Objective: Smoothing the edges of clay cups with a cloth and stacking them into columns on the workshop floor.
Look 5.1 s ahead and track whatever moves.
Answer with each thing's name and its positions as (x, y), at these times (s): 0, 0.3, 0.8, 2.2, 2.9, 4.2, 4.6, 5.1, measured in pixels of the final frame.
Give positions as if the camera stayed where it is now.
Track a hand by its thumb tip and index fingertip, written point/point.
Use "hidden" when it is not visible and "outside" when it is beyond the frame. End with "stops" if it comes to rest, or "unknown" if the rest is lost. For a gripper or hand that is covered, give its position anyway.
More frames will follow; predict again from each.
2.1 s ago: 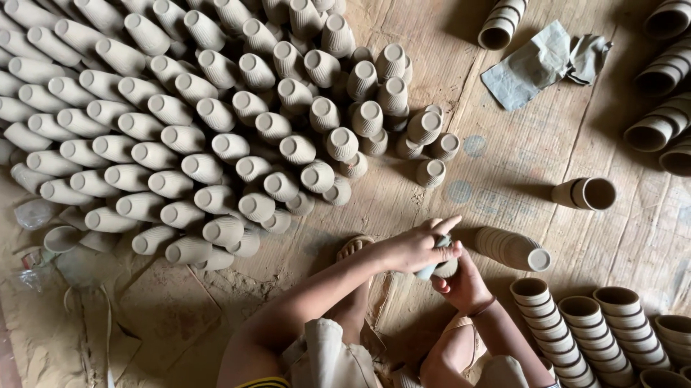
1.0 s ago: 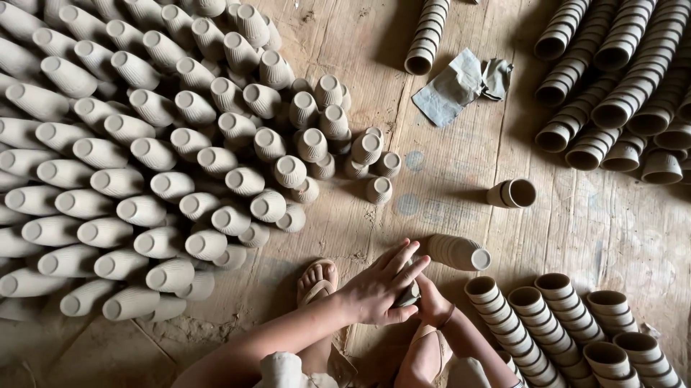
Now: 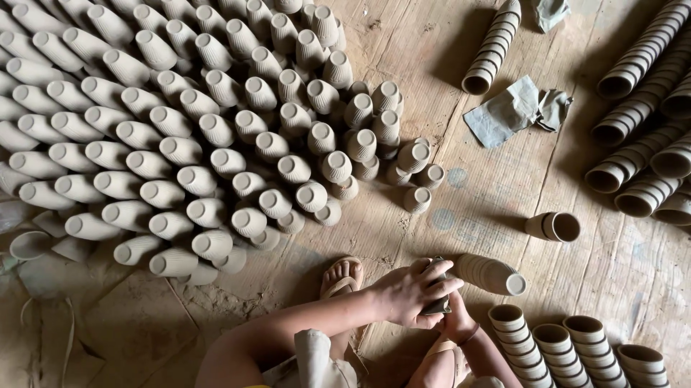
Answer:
small grey-blue smoothing cloth: (436, 300) (435, 303) (430, 267) (457, 273) (438, 276) (447, 293) (430, 289) (416, 291)
ribbed clay cup: (442, 300) (442, 302) (445, 273) (466, 285) (451, 286) (452, 304) (441, 290) (547, 288)
left hand: (440, 317)/(459, 283) (441, 316)/(457, 286) (432, 255)/(433, 250) (457, 269)/(460, 249) (433, 263)/(436, 270) (455, 310)/(461, 278) (433, 265)/(440, 278) (413, 272)/(427, 278)
right hand: (434, 299)/(429, 277) (450, 274)/(429, 278) (460, 257)/(444, 268) (473, 273)/(455, 267) (460, 276)/(451, 273) (453, 282)/(435, 280) (457, 274)/(453, 279) (538, 301)/(558, 276)

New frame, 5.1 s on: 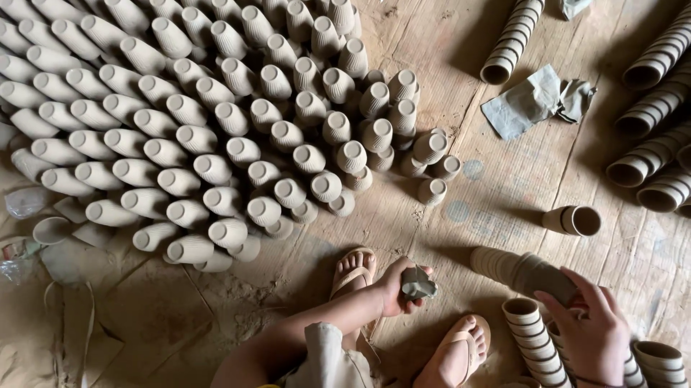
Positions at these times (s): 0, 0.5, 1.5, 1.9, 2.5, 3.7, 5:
small grey-blue smoothing cloth: (417, 283) (417, 287) (406, 289) (401, 283) (395, 279) (409, 252) (350, 235)
short stack of nested clay cups: (505, 266) (505, 266) (511, 275) (493, 291) (472, 271) (456, 263) (470, 265)
left hand: (414, 265)/(428, 271) (416, 265)/(425, 275) (408, 273)/(417, 283) (402, 266)/(411, 275) (397, 261)/(404, 270) (424, 255)/(421, 229) (363, 229)/(353, 215)
right hand: (539, 295)/(560, 272) (520, 292)/(541, 266) (516, 310)/(541, 267) (478, 326)/(506, 272) (467, 315)/(492, 261) (448, 293)/(469, 251) (491, 243)/(461, 242)

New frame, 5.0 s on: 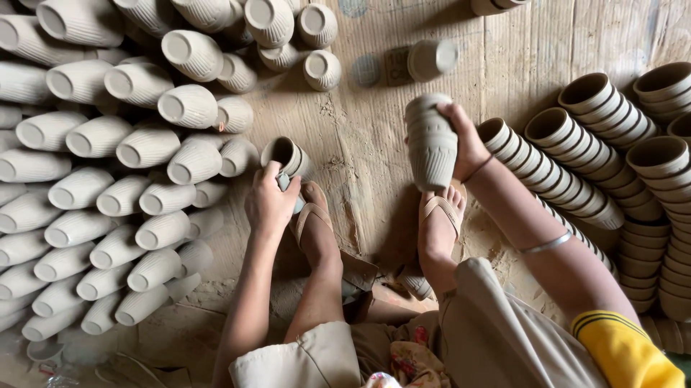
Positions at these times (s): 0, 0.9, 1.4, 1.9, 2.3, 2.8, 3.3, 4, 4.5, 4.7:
small grey-blue smoothing cloth: (289, 192) (359, 208) (327, 196) (315, 200) (313, 198) (322, 222) (244, 186) (399, 185) (363, 159) (369, 164)
short stack of nested clay cups: (432, 142) (380, 168) (535, 159) (617, 204) (626, 210) hidden hidden hidden hidden hidden
ribbed clay cup: (286, 158) (366, 155) hidden hidden hidden hidden hidden hidden hidden hidden
ribbed clay cup: (194, 162) (194, 162) (194, 162) (194, 162) (194, 162) (208, 165) (221, 169) (414, 173) (413, 176) (402, 180)
left hand: (298, 177)/(279, 169) (380, 194)/(364, 168) (343, 194)/(342, 149) (327, 194)/(327, 161) (326, 192)/(325, 162) (330, 204)/(329, 178) (252, 181)/(216, 166) (405, 196)/(404, 158) (382, 159)/(339, 123) (387, 163)/(360, 128)
right hand: (441, 105)/(412, 118) (383, 209)/(392, 131) (516, 205)/(530, 137) (591, 229)/(630, 185) (600, 234)/(639, 202) (580, 195)/(640, 163) (450, 171)/(449, 135) (433, 124)/(404, 136) (429, 144)/(401, 150) (423, 148)/(402, 154)

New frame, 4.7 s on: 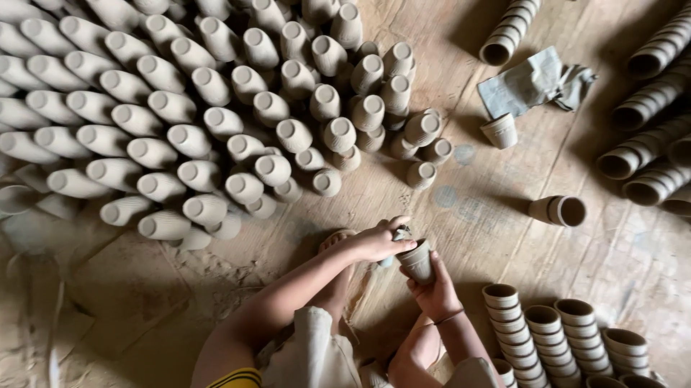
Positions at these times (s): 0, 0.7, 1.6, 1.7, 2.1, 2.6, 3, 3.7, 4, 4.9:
small grey-blue smoothing cloth: (397, 237) (423, 265) (429, 283) (435, 273) (419, 241) (445, 279) (436, 242) (449, 264) (435, 246) (430, 248)
ribbed clay cup: (417, 262) (423, 272) (440, 284) (443, 274) (434, 244) (455, 274) (450, 249) (457, 272) (449, 252) (445, 255)
left hand: (415, 243)/(404, 211) (433, 285)/(432, 233) (429, 295)/(454, 270) (436, 275)/(451, 244) (427, 227)/(428, 234) (443, 268)/(454, 248) (436, 229)/(439, 235) (454, 283)/(462, 262) (436, 234)/(437, 233) (428, 240)/(434, 240)
right hand: (438, 253)/(418, 248) (435, 251)/(413, 245) (422, 279)/(419, 260) (437, 253)/(426, 247) (444, 227)/(435, 230) (457, 254)/(438, 242) (459, 237)/(449, 233) (455, 249)/(439, 240) (468, 234)/(451, 237) (465, 241)/(446, 238)

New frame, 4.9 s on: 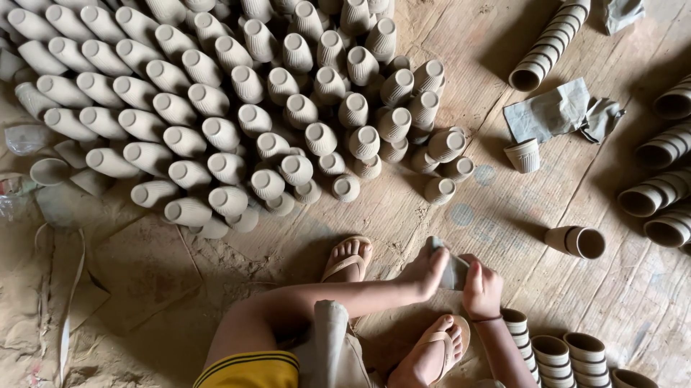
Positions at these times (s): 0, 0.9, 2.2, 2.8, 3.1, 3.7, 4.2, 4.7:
small grey-blue smoothing cloth: (445, 264) (447, 259) (464, 290) (436, 272) (467, 283) (440, 275) (442, 258) (366, 189)
ribbed clay cup: (459, 273) (460, 267) (467, 294) (452, 277) (467, 288) (454, 280) (454, 265) (447, 269)
left hand: (445, 255)/(450, 257) (452, 250)/(454, 243) (467, 310)/(484, 286) (435, 253)/(440, 273) (468, 287)/(474, 262) (441, 261)/(444, 268) (457, 261)/(457, 247) (363, 196)/(357, 172)
right hand: (480, 261)/(461, 257) (480, 255)/(464, 252) (479, 263)/(455, 261) (467, 266)/(458, 263) (478, 264)/(457, 275) (465, 276)/(463, 267) (470, 256)/(460, 259) (438, 276)/(455, 259)

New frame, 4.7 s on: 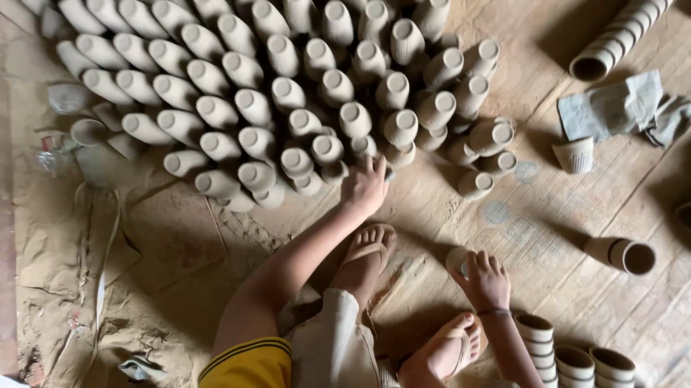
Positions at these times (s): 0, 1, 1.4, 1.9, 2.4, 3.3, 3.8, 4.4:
small grey-blue smoothing cloth: (387, 172) (439, 222) (465, 269) (454, 253) (488, 285) (488, 301) (487, 288) (490, 311)
ribbed clay cup: (377, 169) (453, 252) (468, 274) (468, 262) (490, 290) (484, 294) (491, 284) (495, 306)
left hand: (383, 179)/(379, 153) (457, 221)/(453, 187) (475, 280)/(479, 232) (460, 237)/(464, 229) (485, 312)/(508, 290) (488, 308)/(501, 287) (490, 293)/(491, 273) (502, 310)/(505, 294)
right hand: (451, 268)/(472, 253) (482, 244)/(454, 242) (471, 259)/(453, 252) (492, 246)/(471, 246) (484, 258)/(464, 256) (459, 266)/(451, 257) (496, 270)/(495, 262) (505, 265)/(478, 274)

